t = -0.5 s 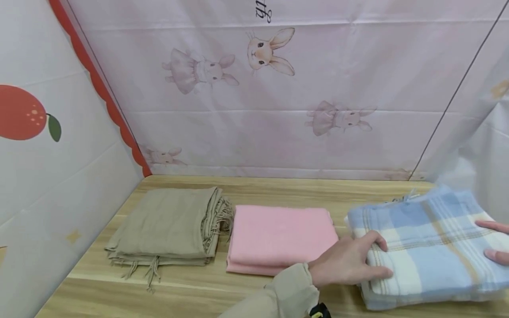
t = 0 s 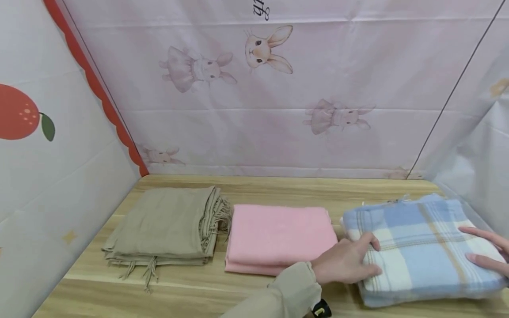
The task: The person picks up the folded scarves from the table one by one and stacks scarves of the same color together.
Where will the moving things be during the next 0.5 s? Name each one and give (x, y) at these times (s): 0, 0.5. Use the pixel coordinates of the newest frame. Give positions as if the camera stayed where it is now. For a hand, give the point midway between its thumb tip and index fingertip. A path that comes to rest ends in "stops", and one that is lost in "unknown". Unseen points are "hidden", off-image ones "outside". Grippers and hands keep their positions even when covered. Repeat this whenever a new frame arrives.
blue and white plaid scarf: (422, 247) (410, 226)
blue and white plaid scarf: (420, 299) (413, 271)
left hand: (377, 259) (366, 230)
right hand: (455, 236) (448, 223)

